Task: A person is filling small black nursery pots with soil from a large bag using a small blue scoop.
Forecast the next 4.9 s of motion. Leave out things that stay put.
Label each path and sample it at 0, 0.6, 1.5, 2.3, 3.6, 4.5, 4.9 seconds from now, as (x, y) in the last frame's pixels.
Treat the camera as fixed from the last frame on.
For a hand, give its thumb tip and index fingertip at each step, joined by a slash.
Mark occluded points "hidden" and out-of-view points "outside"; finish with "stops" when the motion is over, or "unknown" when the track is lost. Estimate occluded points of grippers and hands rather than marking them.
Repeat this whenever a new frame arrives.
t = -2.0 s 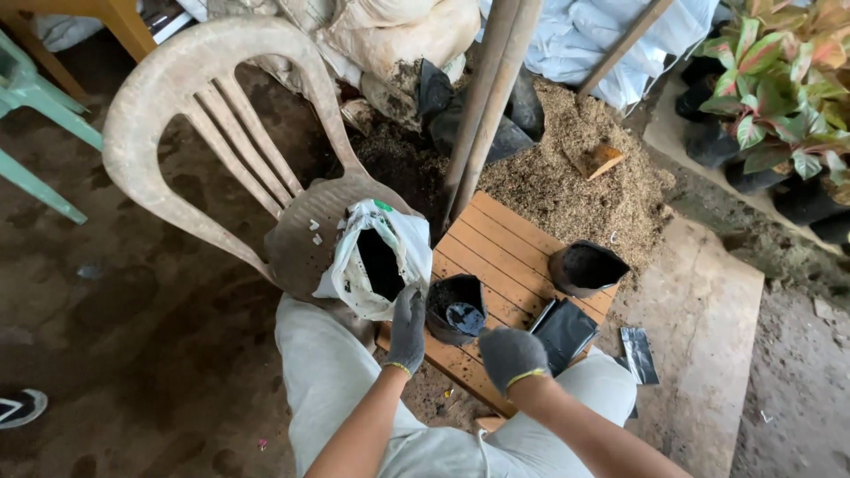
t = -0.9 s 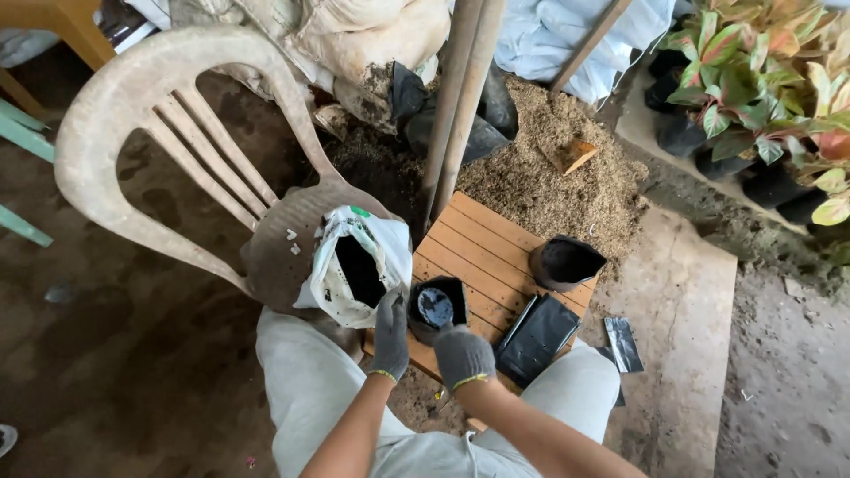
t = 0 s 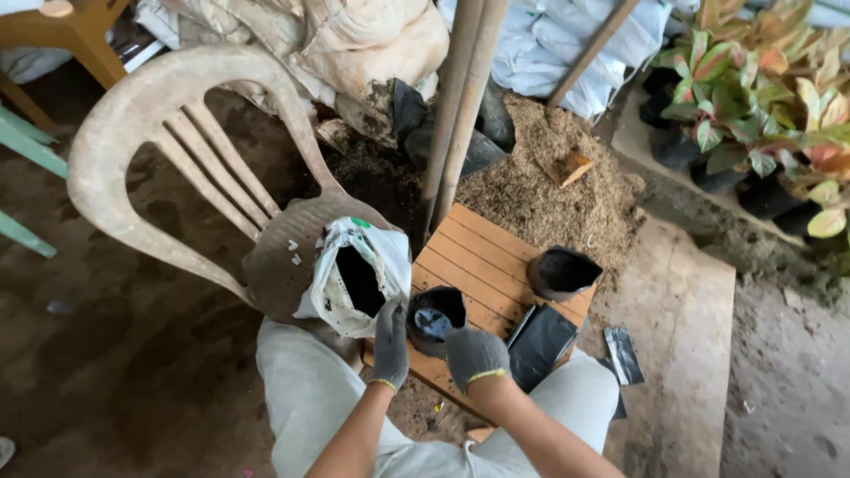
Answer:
small blue scoop: (436, 325) (434, 326) (440, 322) (443, 322) (365, 261) (374, 276) (374, 279)
black nursery pot: (436, 320) (437, 317) (434, 319) (416, 320) stops
left hand: (396, 315)/(397, 298) (396, 314)/(397, 295) (392, 311)/(396, 297) (356, 304)/(356, 300) (360, 309)/(338, 292) (359, 308)/(338, 291) (346, 311)/(323, 313)
right hand: (460, 354)/(456, 348) (464, 359)/(456, 352) (473, 349)/(463, 337) (461, 333)/(462, 324) (398, 277)/(402, 277) (389, 302)/(391, 296) (390, 302)/(393, 294)

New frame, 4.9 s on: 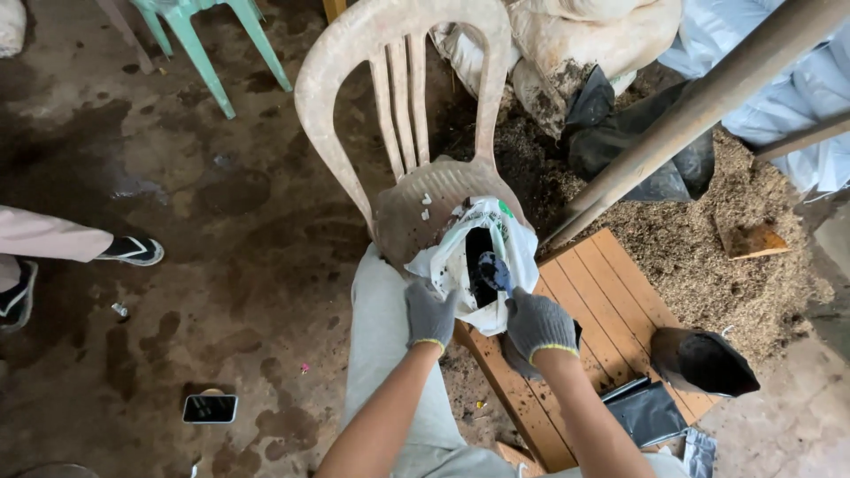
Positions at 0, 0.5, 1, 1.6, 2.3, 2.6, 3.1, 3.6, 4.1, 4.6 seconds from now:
small blue scoop: (498, 275) (491, 272) (481, 280) (514, 297) (569, 364) (571, 366) (573, 352) (584, 336) (562, 352) (549, 354)
black nursery pot: (527, 356) (527, 356) (527, 356) (527, 356) (568, 364) (566, 365) (563, 361) (557, 363) stops
left hand: (457, 289)/(434, 280) (451, 291)/(447, 274) (453, 292)/(453, 273) (483, 296)/(469, 267) (556, 316)/(550, 288) (558, 324)/(548, 294) (541, 320)/(536, 293) (527, 318)/(527, 300) (522, 317)/(523, 302) (517, 315)/(518, 298)
right hand: (505, 305)/(509, 297) (496, 309)/(501, 304) (487, 309)/(491, 313) (524, 324)/(525, 318) (575, 394)/(573, 384) (577, 390)/(576, 382) (580, 399)/(581, 378) (601, 386)/(600, 371) (583, 381)/(587, 363) (563, 396)/(562, 394)

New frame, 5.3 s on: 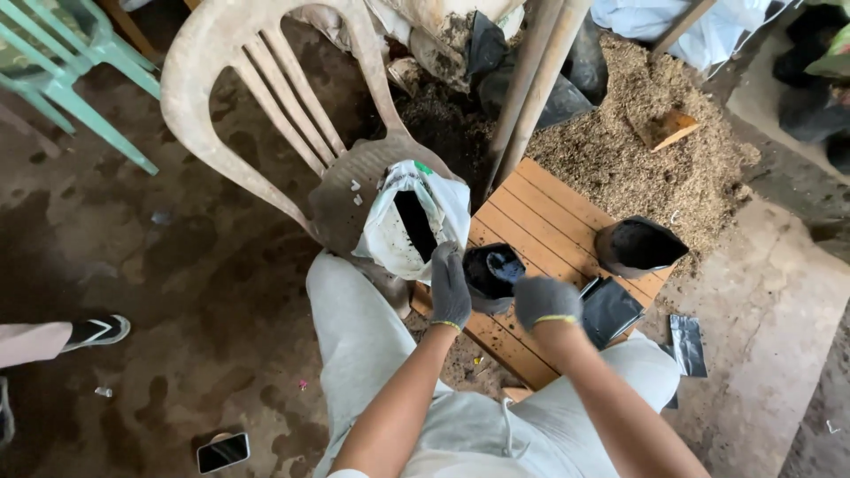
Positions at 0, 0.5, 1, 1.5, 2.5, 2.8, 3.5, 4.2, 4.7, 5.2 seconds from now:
small blue scoop: (506, 270) (499, 273) (480, 280) (501, 285) (488, 282) (504, 274) (418, 227) (418, 235) stops
black nursery pot: (491, 278) (491, 278) (489, 277) (492, 280) (488, 281) (489, 278) (492, 270) (491, 278) (499, 290) (545, 246)
left hand: (453, 255)/(453, 242) (452, 257)/(452, 245) (451, 256)/(457, 244) (453, 258)/(455, 246) (451, 259)/(455, 245) (450, 254)/(451, 244) (407, 247)/(403, 235) (472, 255)/(463, 252) (485, 256)/(472, 264) (525, 216)/(514, 221)
right hand: (520, 292)/(521, 292) (517, 301)/(517, 297) (505, 308)/(506, 311) (518, 315)/(518, 313) (508, 305)/(514, 305) (518, 299)/(520, 294) (420, 260)/(428, 240) (513, 290)/(516, 296) (534, 292)/(531, 298) (576, 249)/(572, 254)

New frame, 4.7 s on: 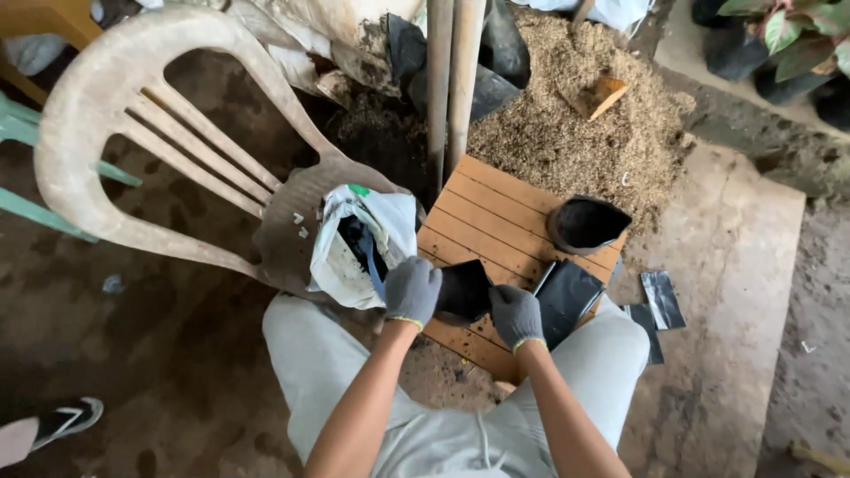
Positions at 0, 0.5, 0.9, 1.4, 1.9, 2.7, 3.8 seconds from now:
black nursery pot: (461, 292) (497, 238) (521, 187) (522, 176) (517, 182) stops
left hand: (438, 263)/(427, 273) (471, 212)/(462, 219) (500, 158)/(491, 165) (507, 166)/(498, 163) (485, 227)/(478, 229) (442, 307)/(427, 285) (455, 311)/(431, 279)
right hand: (496, 286)/(496, 291) (527, 236)/(525, 241) (551, 191)/(550, 196) (540, 189)/(542, 189) (493, 254)/(502, 246) (456, 325)/(467, 301) (454, 323)/(470, 297)

